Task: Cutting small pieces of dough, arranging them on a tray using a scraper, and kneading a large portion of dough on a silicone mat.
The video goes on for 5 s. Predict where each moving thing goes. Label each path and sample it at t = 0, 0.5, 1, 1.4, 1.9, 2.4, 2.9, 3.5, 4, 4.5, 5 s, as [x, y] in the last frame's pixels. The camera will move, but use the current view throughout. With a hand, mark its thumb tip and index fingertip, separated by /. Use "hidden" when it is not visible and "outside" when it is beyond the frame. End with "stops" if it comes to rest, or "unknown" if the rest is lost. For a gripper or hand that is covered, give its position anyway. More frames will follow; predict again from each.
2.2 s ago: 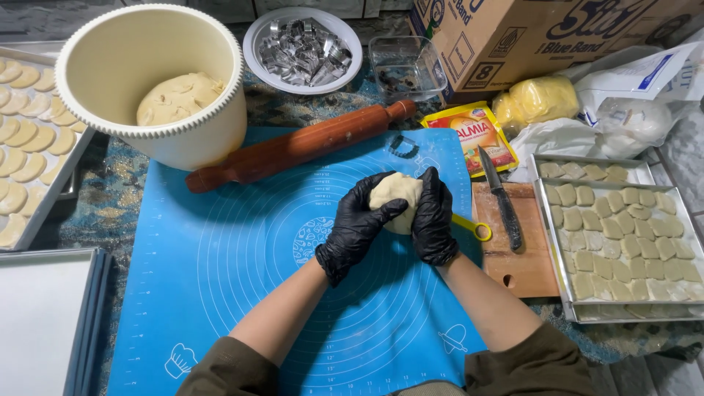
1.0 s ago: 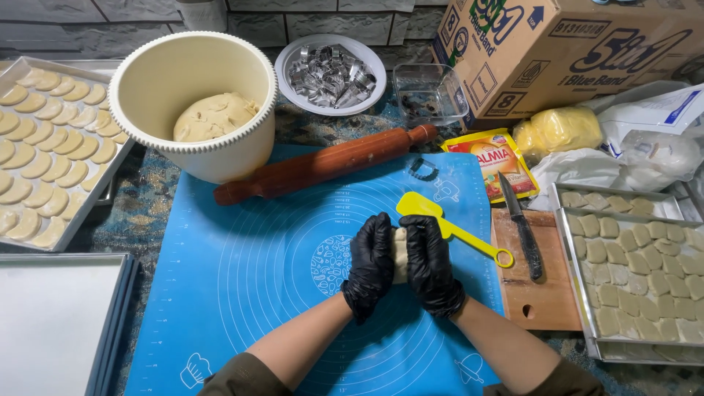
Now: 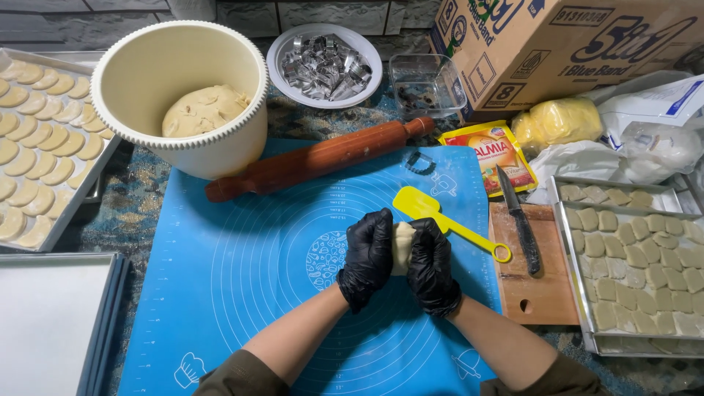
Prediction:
pale hand-sized lump of dough: [401, 246] [392, 243] [387, 219] [401, 236] [401, 231] [392, 244] [401, 230] [388, 215] [400, 242] [405, 213] [392, 241]
left hand: [388, 215]/[393, 240] [376, 208]/[383, 213] [357, 193]/[370, 206] [388, 201]/[397, 220] [386, 197]/[387, 200] [387, 202]/[391, 215] [397, 201]/[398, 192] [375, 197]/[380, 204] [384, 201]/[395, 216] [389, 201]/[390, 191] [357, 201]/[378, 221]
right hand: [413, 231]/[411, 217] [411, 229]/[407, 219] [399, 221]/[401, 206] [408, 211]/[405, 201] [414, 197]/[408, 189] [402, 229]/[401, 219] [391, 213]/[395, 198] [403, 207]/[406, 204] [401, 215]/[409, 208] [417, 212]/[406, 213] [408, 224]/[404, 219]

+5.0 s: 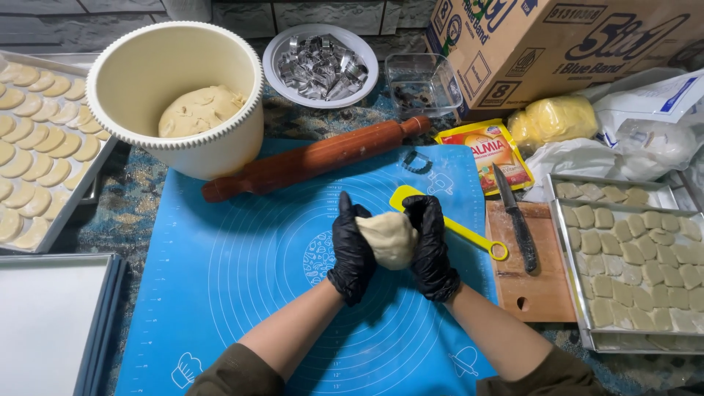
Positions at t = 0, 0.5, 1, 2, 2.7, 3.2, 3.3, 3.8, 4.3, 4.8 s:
pale hand-sized lump of dough: [388, 239] [403, 232] [376, 221] [385, 201] [391, 198] [394, 201] [392, 200] [366, 198] [371, 229] [370, 229]
black-handled knife: [515, 219] [515, 219] [515, 219] [515, 219] [515, 219] [515, 219] [515, 219] [514, 211] [441, 248] [413, 265]
left hand: [353, 199]/[375, 219] [408, 227]/[401, 229] [346, 181]/[369, 202] [392, 194]/[375, 189] [401, 197]/[384, 187] [410, 213]/[394, 198] [410, 214]/[393, 197] [387, 198]/[366, 185] [355, 234]/[345, 202] [355, 239]/[354, 217]
right hand: [404, 222]/[400, 217] [408, 234]/[406, 225] [386, 229]/[393, 208] [377, 205]/[385, 188] [394, 203]/[405, 187] [389, 199]/[400, 181] [392, 202]/[402, 184] [511, 220]/[532, 220] [447, 264]/[450, 252] [415, 304]/[430, 273]

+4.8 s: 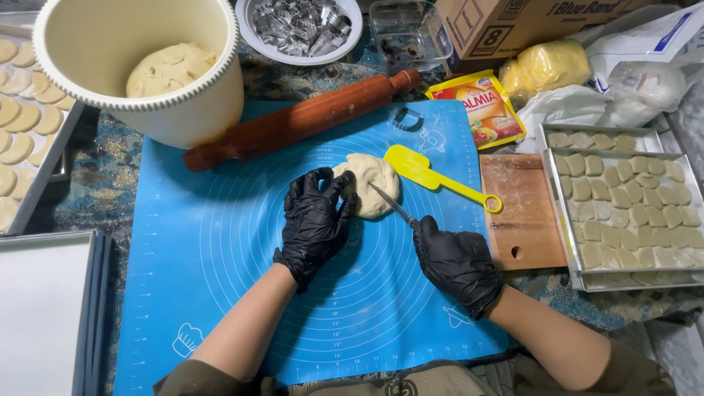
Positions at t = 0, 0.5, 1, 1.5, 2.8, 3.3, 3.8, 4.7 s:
pale hand-sized lump of dough: [366, 186] [364, 183] [366, 181] [358, 180] [357, 170] [354, 178] [356, 182] [363, 191]
black-handled knife: [410, 221] [407, 221] [408, 219] [430, 198] [415, 204] [496, 167] [518, 164] [512, 179]
left hand: [351, 196]/[349, 175] [350, 198]/[350, 175] [378, 207]/[368, 177] [344, 186]/[330, 160] [376, 221]/[381, 195] [358, 210]/[377, 203] [356, 207]/[362, 199] [356, 209]/[353, 179]
right hand: [413, 258]/[428, 228] [409, 249]/[420, 222] [412, 240]/[420, 217] [437, 209]/[440, 191] [430, 214]/[428, 189] [503, 186]/[500, 187] [511, 190]/[526, 159] [356, 210]/[364, 169]

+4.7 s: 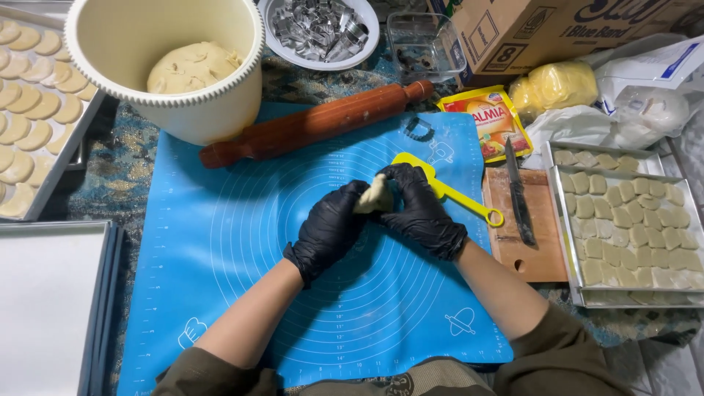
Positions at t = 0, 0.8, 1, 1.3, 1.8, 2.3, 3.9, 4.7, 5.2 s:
pale hand-sized lump of dough: [374, 197] [390, 205] [385, 209] [352, 194] [366, 207] [381, 198] [333, 194] [347, 181] [336, 182]
black-handled knife: [518, 194] [518, 194] [518, 194] [518, 194] [518, 194] [518, 194] [518, 194] [502, 181] [365, 203]
left hand: [367, 214]/[366, 185] [383, 201]/[378, 160] [381, 205]/[386, 183] [364, 185]/[360, 160] [370, 212]/[371, 205] [380, 201]/[369, 170] [377, 206]/[358, 196] [345, 195]/[331, 180] [303, 166]/[305, 167]
right hand: [366, 215]/[376, 175] [393, 200]/[391, 192] [383, 213]/[379, 197] [357, 230]/[374, 175] [368, 220]/[374, 180] [388, 200]/[389, 178] [366, 252]/[366, 208] [497, 202]/[496, 182] [366, 226]/[372, 202]

